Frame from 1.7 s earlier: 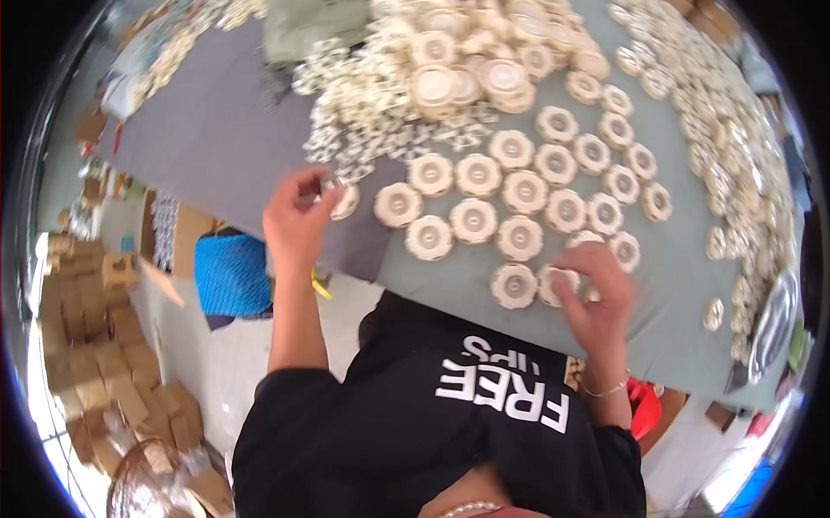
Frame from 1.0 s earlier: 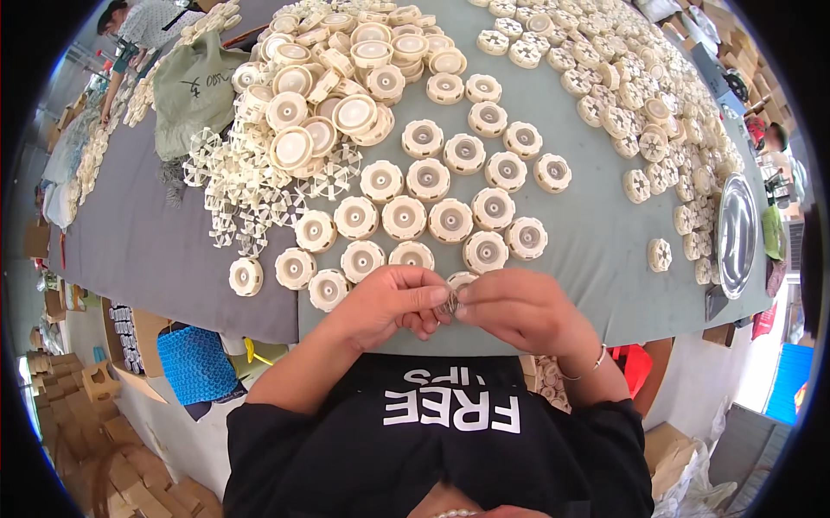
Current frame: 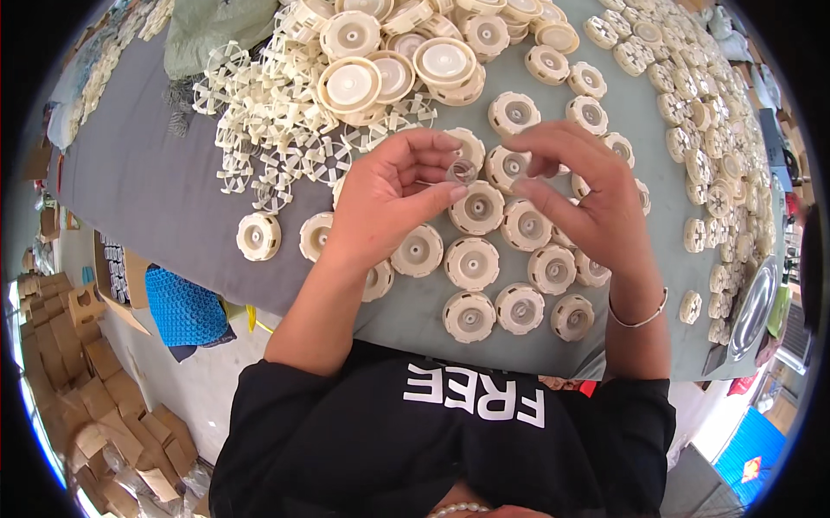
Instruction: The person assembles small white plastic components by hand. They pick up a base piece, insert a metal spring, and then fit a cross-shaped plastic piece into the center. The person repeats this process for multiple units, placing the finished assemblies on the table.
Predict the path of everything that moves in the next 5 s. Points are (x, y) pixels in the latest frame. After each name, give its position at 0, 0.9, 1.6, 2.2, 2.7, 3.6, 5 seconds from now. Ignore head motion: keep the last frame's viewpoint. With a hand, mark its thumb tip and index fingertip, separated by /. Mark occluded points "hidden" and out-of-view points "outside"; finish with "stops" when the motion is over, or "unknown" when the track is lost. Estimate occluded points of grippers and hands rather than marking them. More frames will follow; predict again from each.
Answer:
white round plastic base: (572, 316) (572, 316) (572, 316) (572, 316) (573, 315) (574, 344) hidden
white round plastic base: (519, 308) (519, 308) (519, 308) (519, 308) (519, 308) (519, 308) (565, 341)
white spoked plastic insert: hidden hidden hidden hidden (641, 330) (575, 344) hidden
left hand: (458, 195)/(453, 143) (295, 140)/(261, 93) (216, 68)/(178, 64) (629, 320)/(636, 250) (549, 344)/(581, 303) (553, 347)/(578, 310) (547, 361)/(574, 316)

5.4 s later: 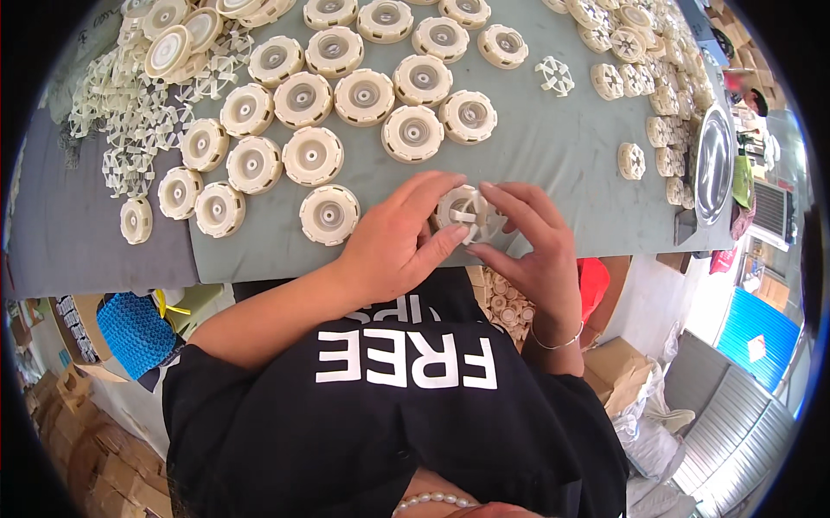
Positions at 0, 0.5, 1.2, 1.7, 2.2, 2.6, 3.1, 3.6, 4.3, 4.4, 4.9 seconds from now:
white round plastic base: (463, 214) (560, 140) (628, 117) (628, 117) (628, 117) (628, 117) (628, 117) (628, 117) hidden hidden hidden
white round plastic base: (467, 117) (467, 117) (486, 204) (480, 198) (560, 141) hidden hidden hidden hidden hidden hidden
white spoked plastic insert: (472, 216) (560, 140) (628, 117) (628, 117) (628, 117) (628, 117) (628, 117) (628, 117) hidden hidden hidden
white spoked plastic insert: (555, 75) (555, 75) (543, 183) (489, 201) (560, 141) hidden hidden hidden hidden hidden hidden
white spoked plastic insert: hidden hidden hidden hidden hidden hidden (454, 137) (531, 161) stops
left hand: (449, 232)/(461, 181) (455, 236)/(464, 175) (473, 239)/(492, 175) (468, 217)/(477, 170) (440, 207)/(443, 148) (136, 124)/(117, 123) (392, 139)/(408, 98) (438, 214)/(439, 177) (492, 263)/(506, 230) (490, 259)/(502, 228) (446, 221)/(465, 199)
right hand: (477, 248)/(487, 189) (545, 167)/(564, 121) (535, 211)/(554, 171) (501, 230)/(498, 180) (560, 180)/(574, 136) (544, 147)/(544, 133) (464, 185)/(472, 122) (559, 197)/(559, 159) (587, 183)/(591, 172) (605, 204)/(611, 193) (632, 271)/(637, 261)

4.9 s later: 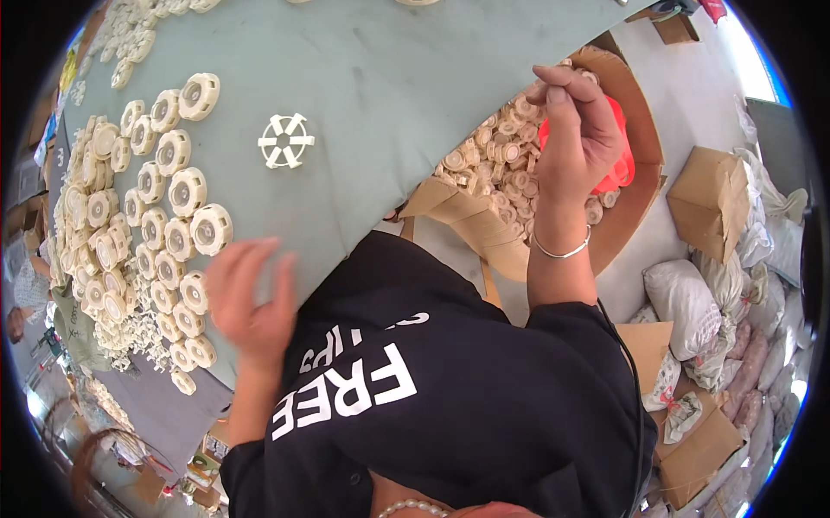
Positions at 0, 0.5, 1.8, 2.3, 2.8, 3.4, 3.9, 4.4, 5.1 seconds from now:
white round plastic base: (210, 229) (209, 240) (283, 226) (289, 215) (282, 233) (269, 257) hidden hidden hidden
white round plastic base: (198, 96) (198, 96) (198, 96) (198, 96) (198, 96) (198, 96) (198, 96) (198, 96) (261, 212)
white spoked plastic insert: (285, 141) (285, 141) (290, 220) (291, 212) (284, 232) (277, 259) hidden hidden hidden
white spoked plastic insert: hidden hidden hidden hidden hidden (186, 337) (209, 313) (178, 318) (267, 156)
left hand: (284, 258)/(266, 239) (222, 246)/(180, 223) (284, 260)/(245, 216) (274, 243)/(245, 204) (250, 256)/(241, 223) (263, 294)/(244, 236) (282, 255)/(296, 235) (212, 259)/(232, 210) (292, 228)/(251, 187)
right hand: (551, 86)/(541, 68) (376, 102)/(355, 68) (308, 241)/(254, 210) (305, 247)/(265, 206) (294, 257)/(243, 221) (288, 275)/(212, 264) (233, 100)/(201, 64) (289, 269)/(253, 241) (341, 146)/(308, 104)

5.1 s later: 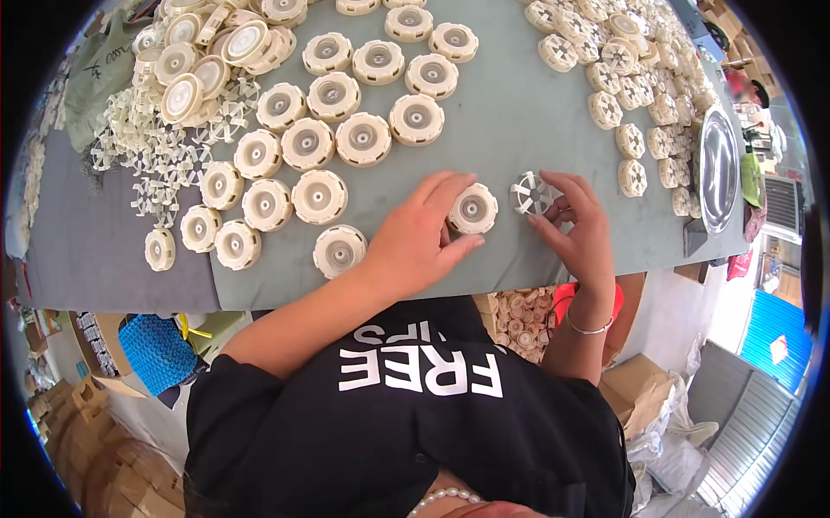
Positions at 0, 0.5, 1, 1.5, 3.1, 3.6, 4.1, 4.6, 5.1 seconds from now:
white round plastic base: (472, 208) (466, 206) (508, 173) (577, 95) hidden hidden hidden hidden hidden
white round plastic base: (416, 119) (416, 119) (416, 119) (416, 119) (416, 119) (416, 119) (416, 119) (422, 153) (428, 176)
white spoked plastic insert: (532, 194) (467, 205) (506, 174) (577, 95) hidden hidden hidden hidden hidden
white spoked plastic insert: hidden hidden hidden hidden (480, 189) (472, 204) (456, 210) (480, 177) (490, 156)
left hand: (472, 238)/(472, 181) (462, 214)/(460, 175) (371, 184)/(357, 145) (201, 155)/(183, 136) (209, 89)/(176, 80) (451, 236)/(444, 166) (442, 243)/(445, 185) (409, 195)/(436, 180) (441, 285)/(446, 267)
right hand: (535, 222)/(544, 180) (484, 238)/(486, 190) (529, 190)/(534, 150) (424, 134)/(419, 114) (490, 220)/(468, 189) (490, 224)/(464, 171) (469, 229)/(445, 177) (476, 186)/(468, 134) (484, 175)/(484, 125)

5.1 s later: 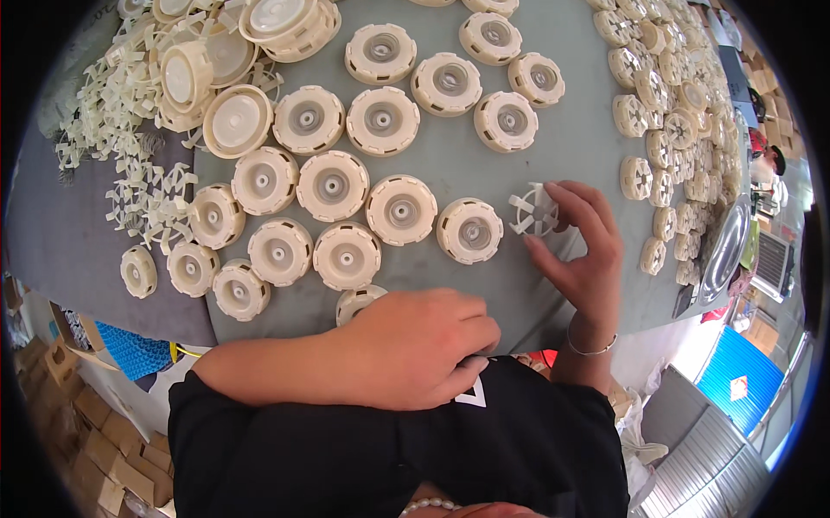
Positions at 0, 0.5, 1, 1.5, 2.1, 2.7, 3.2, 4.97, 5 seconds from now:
white round plastic base: (469, 231) (469, 228) (619, 192) (619, 192) (619, 192) (619, 192) hidden hidden hidden
white round plastic base: (506, 122) (506, 122) (506, 122) (506, 122) (517, 214) (518, 224) (597, 211) (633, 229) (633, 229)
white spoked plastic insert: (533, 211) (477, 230) (619, 192) (619, 192) (619, 192) (619, 192) hidden hidden hidden
white spoked plastic insert: (460, 303) (458, 315) (456, 325) (485, 316) (555, 251) (517, 225) (597, 210) (633, 229) (633, 229)
left hand: (472, 365)/(480, 348) (436, 317)/(467, 271) (476, 336)/(503, 293) (499, 296)/(506, 247) (502, 229)/(512, 180) (485, 236)/(502, 185) (262, 181)/(232, 135) (466, 289)/(488, 277) (466, 293)/(488, 285)
right hand: (529, 242)/(547, 193) (484, 265)/(491, 210) (549, 179)/(578, 137) (475, 309)/(488, 269) (548, 275)/(568, 225) (513, 255)/(521, 198) (595, 236)/(615, 207) (466, 356)/(492, 331) (465, 362)/(493, 342)

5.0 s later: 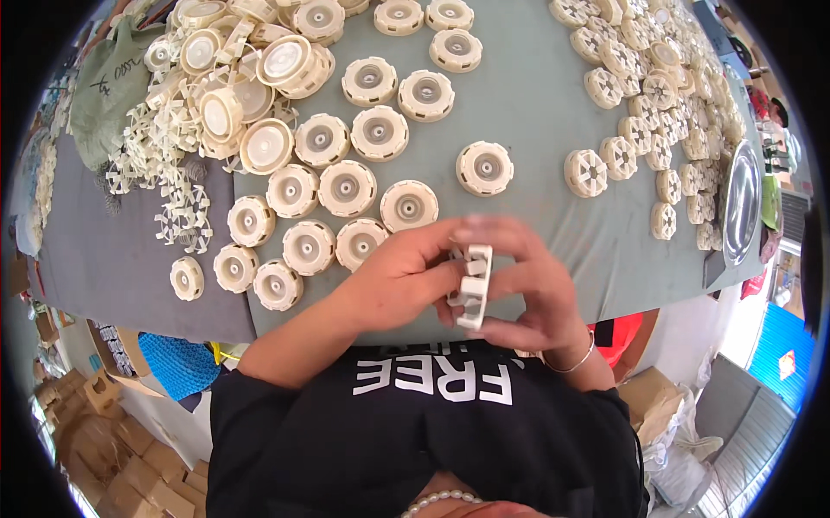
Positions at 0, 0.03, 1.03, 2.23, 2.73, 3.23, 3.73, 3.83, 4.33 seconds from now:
white round plastic base: (484, 168) (484, 168) (484, 165) (585, 173) stops
white round plastic base: (425, 96) (425, 96) (425, 96) (425, 96) (425, 96) (480, 197) (478, 198) (478, 199) (461, 226)
white spoked plastic insert: (475, 286) (479, 295) (492, 169) (585, 173) stops
white spoked plastic insert: hidden hidden hidden (436, 254) (540, 228) (488, 197) (481, 198) (481, 200) (461, 235)
left hand: (465, 260)/(485, 249) (466, 264)/(486, 256) (449, 255)/(483, 205) (457, 228)/(464, 172) (446, 218)/(455, 193) (450, 247)/(480, 221) (454, 245)/(470, 214) (453, 242)/(468, 195) (452, 247)/(460, 172)
right hand: (473, 321)/(486, 287) (473, 327)/(489, 297) (508, 194)/(487, 144) (457, 277)/(457, 200) (542, 254)/(550, 203) (502, 222)/(495, 173) (495, 222)/(486, 175) (491, 221)/(487, 170) (471, 253)/(467, 196)

